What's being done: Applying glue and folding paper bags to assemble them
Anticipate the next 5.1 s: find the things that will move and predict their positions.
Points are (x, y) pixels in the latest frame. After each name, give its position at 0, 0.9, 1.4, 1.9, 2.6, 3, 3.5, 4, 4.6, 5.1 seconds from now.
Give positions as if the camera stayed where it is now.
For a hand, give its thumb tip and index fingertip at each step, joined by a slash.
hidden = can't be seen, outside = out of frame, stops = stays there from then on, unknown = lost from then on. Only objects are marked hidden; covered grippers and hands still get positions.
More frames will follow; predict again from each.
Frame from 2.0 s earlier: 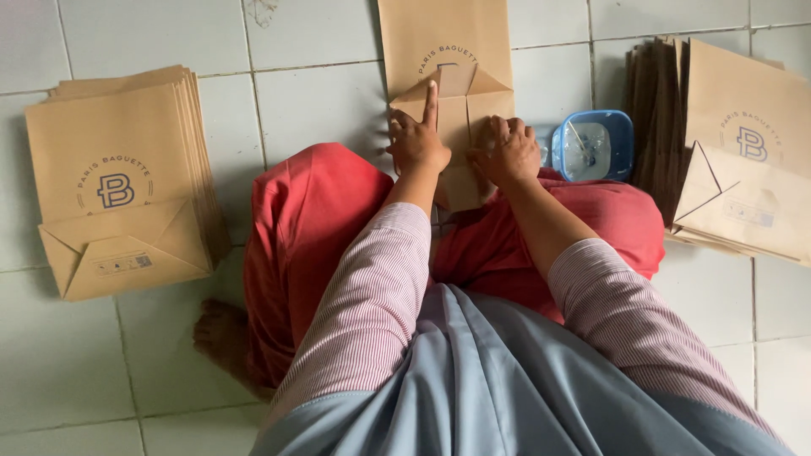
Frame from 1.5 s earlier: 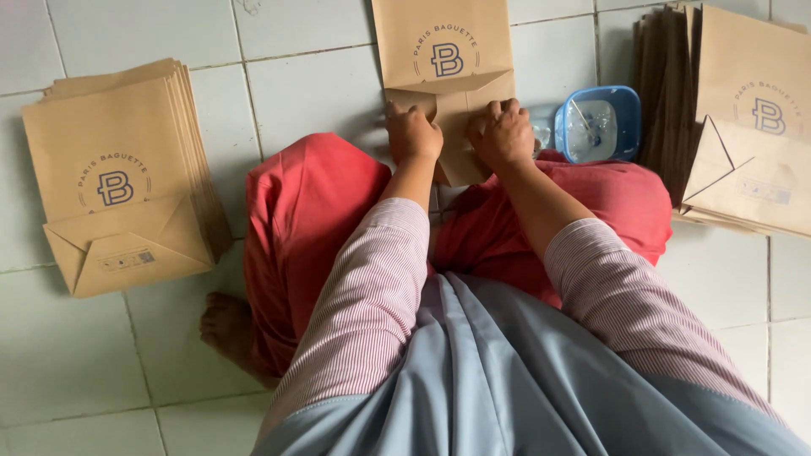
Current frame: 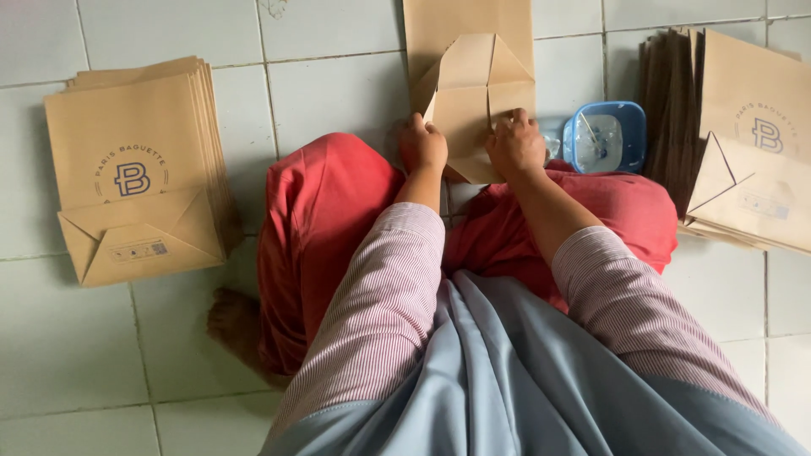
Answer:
thin glue applicator stick: (590, 132) (590, 132) (584, 122) (617, 107) (454, 90) (453, 120) (464, 136) (465, 129) (611, 120) (598, 101)
right hand: (492, 139)/(503, 131) (636, 121)/(637, 132) (593, 115)/(595, 117) (638, 98)/(636, 95) (462, 89)/(462, 87) (460, 119)/(461, 113) (479, 146)/(489, 149) (486, 140)/(488, 146) (628, 120)/(626, 125) (626, 114)/(623, 113)

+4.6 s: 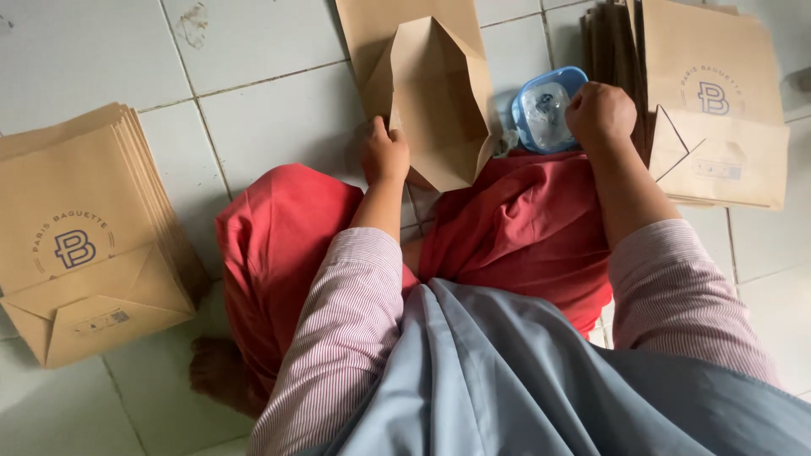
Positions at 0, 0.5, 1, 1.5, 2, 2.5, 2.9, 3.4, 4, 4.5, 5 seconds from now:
thin glue applicator stick: (561, 104) (543, 93) (434, 96) (436, 104) (443, 124) (564, 95) (565, 113) (442, 97) (481, 96) (483, 121) (479, 121)
left hand: (390, 132)/(384, 122) (391, 132)/(387, 132) (403, 133)/(393, 121) (406, 136)/(395, 124) (414, 130)/(398, 124) (405, 130)/(405, 127) (418, 156)/(408, 124) (406, 139)/(409, 121) stops
right hand: (578, 100)/(577, 104) (573, 100)/(571, 98) (446, 99)/(457, 102) (452, 102)/(460, 108) (462, 117)/(468, 122) (590, 88)/(588, 91) (589, 108)/(586, 109) (466, 99)/(465, 96) (499, 98)/(512, 94) (503, 111)/(508, 112) (506, 116)/(503, 117)

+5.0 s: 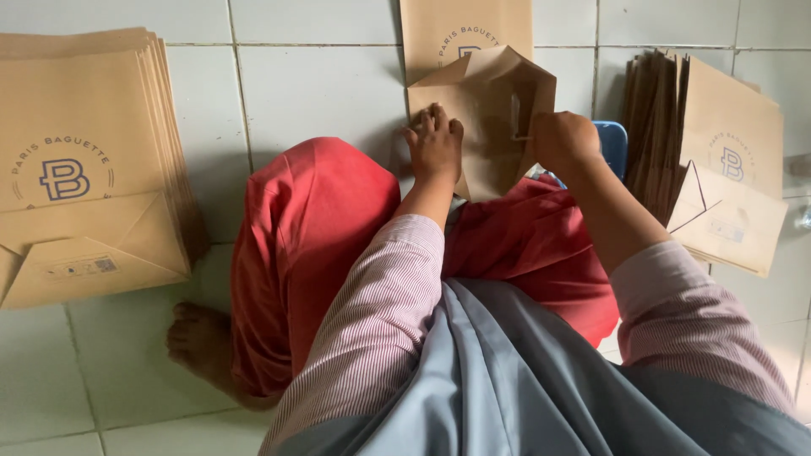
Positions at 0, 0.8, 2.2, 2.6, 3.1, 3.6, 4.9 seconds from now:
thin glue applicator stick: (525, 138) hidden (599, 152) (595, 151) (462, 86) (445, 80) (473, 52)
left hand: (448, 138)/(451, 128) (447, 161)/(446, 131) (444, 162)/(440, 120) (441, 130)/(450, 111) (449, 126)/(450, 111) (452, 119)/(437, 110) (458, 130)/(450, 114)
right hand: (551, 140)/(546, 139) (585, 119)/(583, 110) (614, 158)/(621, 162) (615, 151)/(616, 155) (471, 96)/(472, 92) (453, 87)/(457, 88) (488, 65)/(484, 68)

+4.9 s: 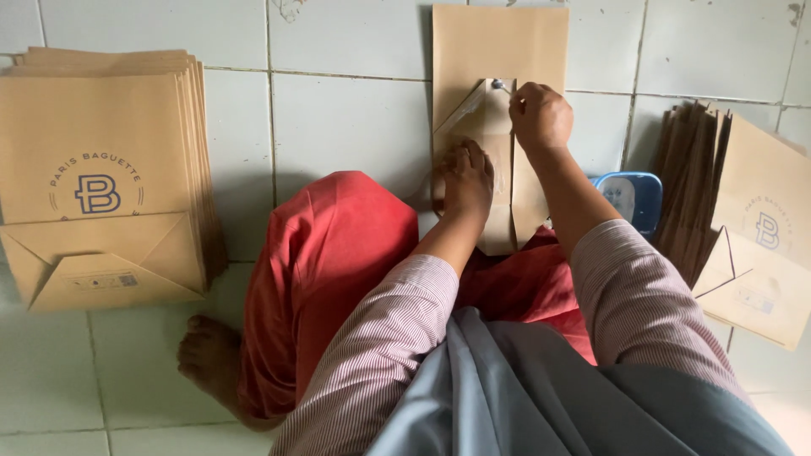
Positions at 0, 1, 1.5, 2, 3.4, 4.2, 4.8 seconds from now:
brown paper bag: (495, 127) (496, 125) (494, 128) (492, 128) (496, 127) (474, 101) (465, 96)
thin glue applicator stick: (506, 89) (628, 166) (625, 197) (614, 154) (566, 131) (644, 174) (631, 195)
left hand: (483, 164)/(477, 148) (481, 166)/(478, 150) (476, 168)/(477, 153) (475, 167)/(477, 150) (481, 165)/(482, 153) (464, 146)/(463, 137) (489, 174)/(514, 162)
right hand: (521, 103)/(515, 106) (647, 171)/(645, 170) (640, 200)/(636, 198) (627, 158)/(625, 158) (586, 134)/(583, 140) (667, 173)/(662, 173) (642, 201)/(643, 198)

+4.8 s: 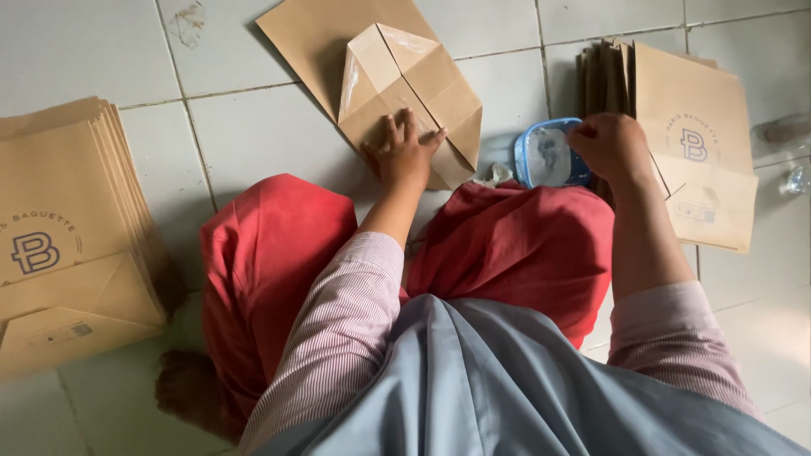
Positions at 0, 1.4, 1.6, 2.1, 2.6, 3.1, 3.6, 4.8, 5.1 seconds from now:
thin glue applicator stick: (564, 137) (483, 139) (477, 161) (559, 146) (482, 160) (479, 157) (463, 172) (448, 176) (428, 172)
left hand: (427, 149)/(448, 132) (428, 137)/(440, 130) (423, 140)/(443, 122) (418, 140)/(430, 116) (408, 148)/(426, 110) (410, 144)/(423, 110) (405, 135)/(420, 108) (401, 138)/(425, 102) (403, 130)/(423, 104)
right hand: (574, 139)/(576, 137) (500, 130)/(502, 143) (494, 157)/(497, 166) (576, 142)/(578, 148) (499, 159)/(499, 163) (497, 155)/(501, 162) (485, 175)/(488, 181) (461, 171)/(468, 176) (439, 166)/(440, 167)

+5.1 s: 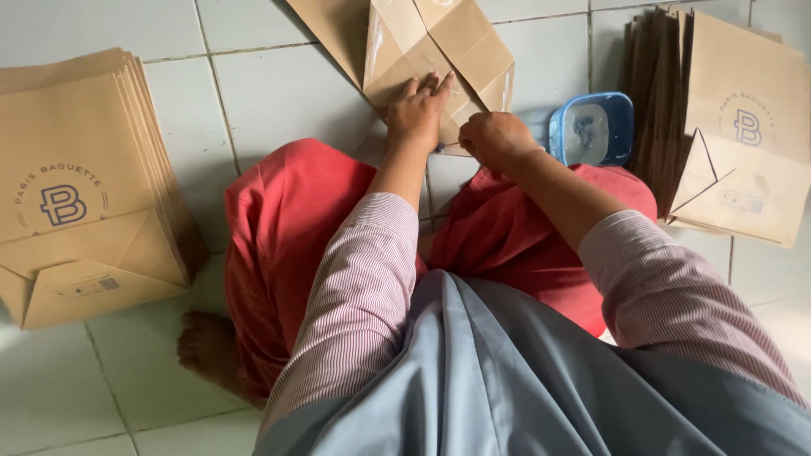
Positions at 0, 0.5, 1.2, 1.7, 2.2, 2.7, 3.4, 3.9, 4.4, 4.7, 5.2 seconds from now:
brown paper bag: (416, 38) (416, 41) (446, 62) (451, 55) (451, 64) (451, 64) (448, 68) (452, 68) (456, 69) (453, 53) (452, 52)
thin glue applicator stick: (452, 146) (475, 148) (604, 136) (625, 135) stops
left hand: (429, 100)/(451, 73) (427, 105)/(451, 72) (438, 133)/(459, 99) (407, 104)/(414, 51) (409, 88)/(414, 83) (423, 89)/(428, 87) (431, 119)/(428, 84) (434, 120)/(435, 94) (435, 194)/(433, 116) (425, 180)/(431, 114) (425, 139)/(431, 99)
right hand: (464, 141)/(464, 141) (492, 141)/(495, 146) (623, 133)/(619, 136) (497, 64)/(503, 19) (514, 83)/(485, 75) (449, 110)/(432, 80) (470, 115)/(492, 70) (480, 187)/(467, 110) (487, 173)/(487, 121) (485, 142)/(490, 114) (484, 142)/(479, 105)

